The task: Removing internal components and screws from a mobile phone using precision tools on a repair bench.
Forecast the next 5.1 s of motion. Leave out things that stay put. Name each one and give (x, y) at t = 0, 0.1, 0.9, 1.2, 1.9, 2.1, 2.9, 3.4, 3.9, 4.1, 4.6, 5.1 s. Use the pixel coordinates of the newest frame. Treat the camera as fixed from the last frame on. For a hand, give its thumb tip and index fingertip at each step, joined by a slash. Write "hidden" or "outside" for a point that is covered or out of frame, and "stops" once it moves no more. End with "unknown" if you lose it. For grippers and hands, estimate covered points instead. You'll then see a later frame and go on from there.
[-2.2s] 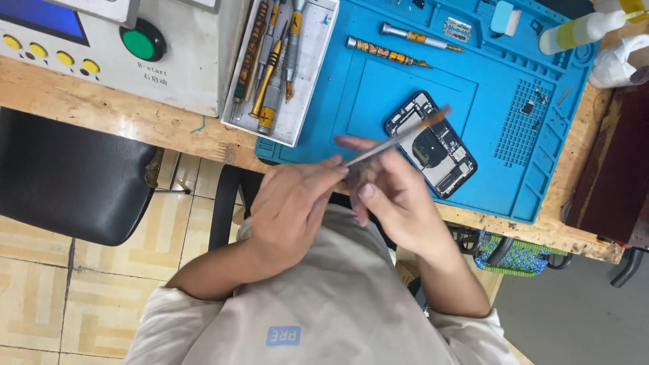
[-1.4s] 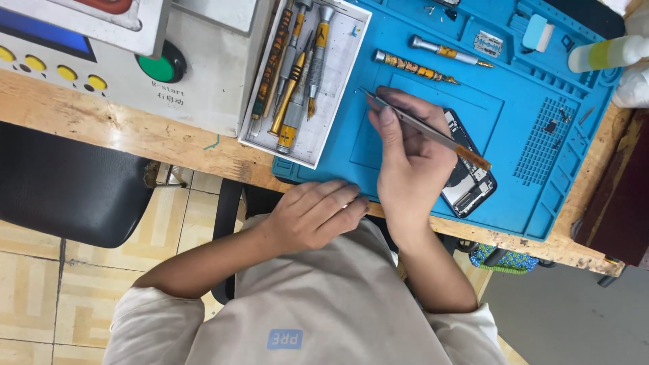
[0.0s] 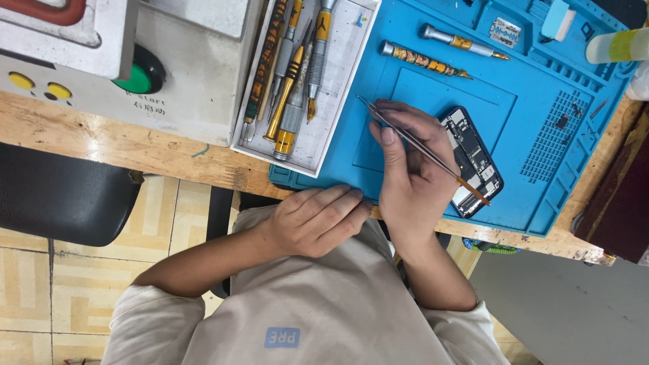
metal tweezers with orange taped end: (424, 150) (424, 149) (427, 146) (585, 195) (564, 155) (560, 167) (547, 184) (548, 185) (545, 188) (544, 187) (543, 185) (542, 180)
left hand: (361, 215)/(369, 208) (362, 216)/(369, 208) (368, 213)/(374, 209) (412, 213)/(417, 208) (480, 141)/(486, 115) (474, 136)/(484, 112) (471, 132)/(481, 109) (473, 131)/(481, 107) (473, 131)/(480, 109) (473, 130)/(479, 109) (471, 128)/(479, 105) (473, 133)/(484, 108)
right hand: (389, 127)/(391, 114) (392, 126)/(391, 112) (403, 127)/(398, 114) (585, 168)/(573, 159) (555, 115)/(545, 110) (545, 115)/(535, 112) (524, 120)/(521, 118) stops

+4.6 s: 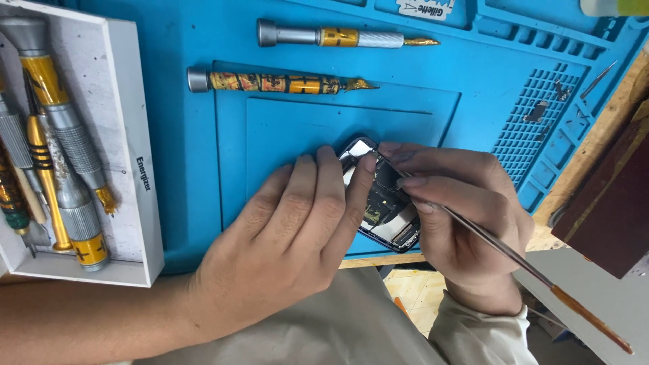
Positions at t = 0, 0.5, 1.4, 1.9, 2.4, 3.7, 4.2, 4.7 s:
metal tweezers with orange taped end: (489, 239) (489, 229) (45, 158) stops
silver precision screwdriver with orange band: (347, 38) (347, 38) (333, 48) (325, 54) (538, 123) (455, 181) (442, 185) (445, 181)
left hand: (348, 208)/(368, 159) (344, 230)/(367, 173) (286, 249)/(313, 265) (321, 269)/(352, 233) (334, 237)/(365, 181) (344, 223)/(363, 165) (337, 223)/(357, 168) (344, 218)/(360, 168)
right hand: (426, 201)/(420, 187) (423, 216)/(418, 198) unknown

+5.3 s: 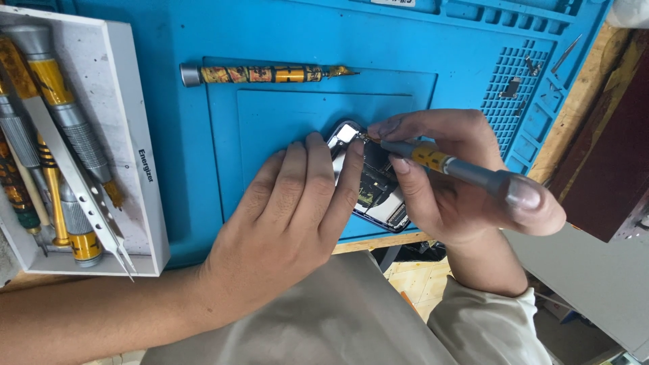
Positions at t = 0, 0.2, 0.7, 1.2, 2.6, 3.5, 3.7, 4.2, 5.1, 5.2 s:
silver precision screwdriver with orange band: (428, 157) (425, 160) (423, 165) (420, 167) (424, 158) (414, 167) (416, 163) stops
left hand: (341, 186)/(355, 145) (340, 187)/(353, 144) (336, 192)/(351, 145) (335, 196)/(349, 147) (335, 194)/(349, 145) (334, 195)/(349, 148) (333, 200)/(347, 146) (340, 189)/(354, 143) stops
right hand: (402, 157)/(408, 128) (395, 158)/(408, 128) (401, 166)/(415, 134) (403, 168)/(408, 142) (383, 156)/(412, 132) (380, 164)/(391, 139) (384, 161)/(396, 139) (391, 159)/(401, 136) (397, 163)/(398, 137) (394, 166)/(401, 136)

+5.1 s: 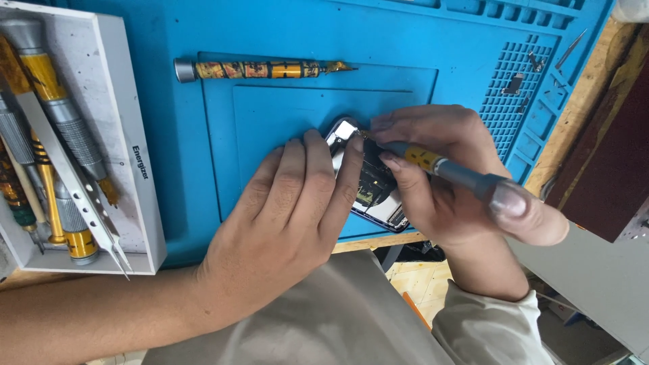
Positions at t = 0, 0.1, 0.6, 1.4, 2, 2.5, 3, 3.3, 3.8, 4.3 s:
silver precision screwdriver with orange band: (421, 159) (418, 160) (422, 163) (555, 130) (431, 162) (423, 157) (422, 154) (421, 153) (422, 153) (428, 214)
left hand: (337, 184)/(354, 141) (338, 182)/(354, 141) (343, 179)/(357, 141) (343, 175)/(361, 143) (350, 161)/(358, 127) (348, 160)/(354, 127) (346, 159)/(355, 125) (347, 163)/(354, 125) (349, 162)/(356, 129) (349, 161)/(358, 131)
right hand: (394, 158)/(396, 132) (391, 161)/(398, 131) (391, 162)/(400, 134) (504, 138)/(631, 96) (398, 175)/(375, 137) (384, 172)/(370, 133) (386, 172)/(372, 131) (387, 169)/(371, 130) (385, 168)/(371, 130) (389, 202)/(389, 197)

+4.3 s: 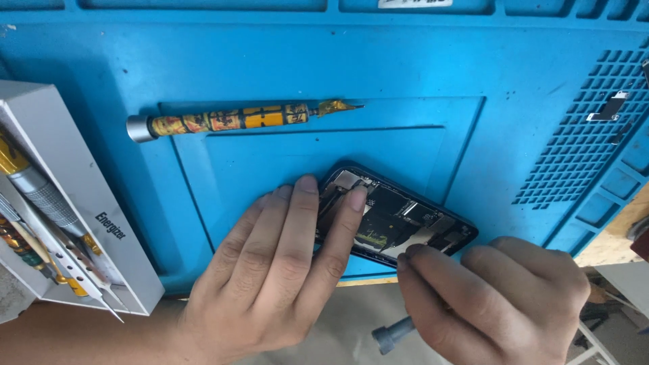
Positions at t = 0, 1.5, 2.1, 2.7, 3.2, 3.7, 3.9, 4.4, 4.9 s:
silver precision screwdriver with orange band: (446, 309) (406, 288) (554, 333) (621, 305) (585, 295) (591, 264) (558, 263) (513, 261) (507, 266)
left hand: (345, 232)/(358, 194) (359, 231)/(380, 195) (349, 243)/(373, 206) (345, 251)/(373, 210) (351, 244)/(373, 205) (352, 243)/(373, 209) (347, 247)/(374, 207) (344, 246)/(368, 207) (338, 255)/(365, 209)
right hand: (397, 279)/(397, 274) (408, 259)/(403, 256) (491, 295)/(487, 219) (644, 341)/(520, 213) (556, 304)/(499, 229) (491, 238)/(552, 216) (479, 242)/(527, 220) (445, 235)/(505, 232) (440, 234)/(489, 231)

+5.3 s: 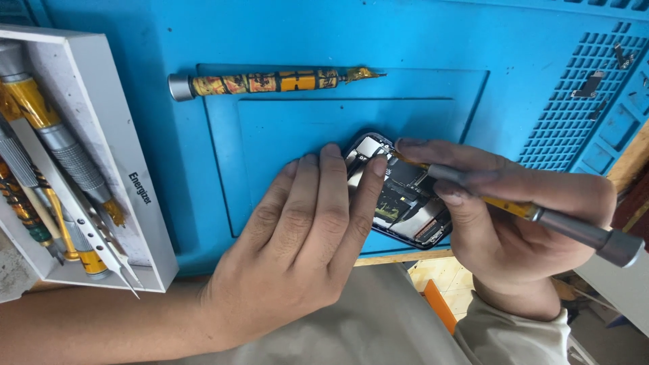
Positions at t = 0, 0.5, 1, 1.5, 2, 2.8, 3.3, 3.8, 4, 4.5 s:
silver precision screwdriver with orange band: (501, 202) (491, 216) (522, 194) (478, 202) (441, 213) (452, 208) stops
left hand: (352, 208)/(377, 160) (351, 206)/(375, 160) (337, 221)/(369, 167) (333, 227)/(357, 169) (329, 236)/(354, 173) (331, 234)/(353, 172) (334, 226)/(357, 169) (330, 227)/(357, 168) (329, 227)/(360, 168) (341, 226)/(361, 167)
right hand: (446, 188)/(484, 174) (431, 197)/(428, 185) (461, 178)/(564, 197) (426, 183)/(458, 168) (407, 202)/(446, 173) (409, 195)/(436, 166) (406, 194)/(438, 169) (407, 195)/(424, 164) (407, 195)/(428, 165) (407, 205)/(449, 165)

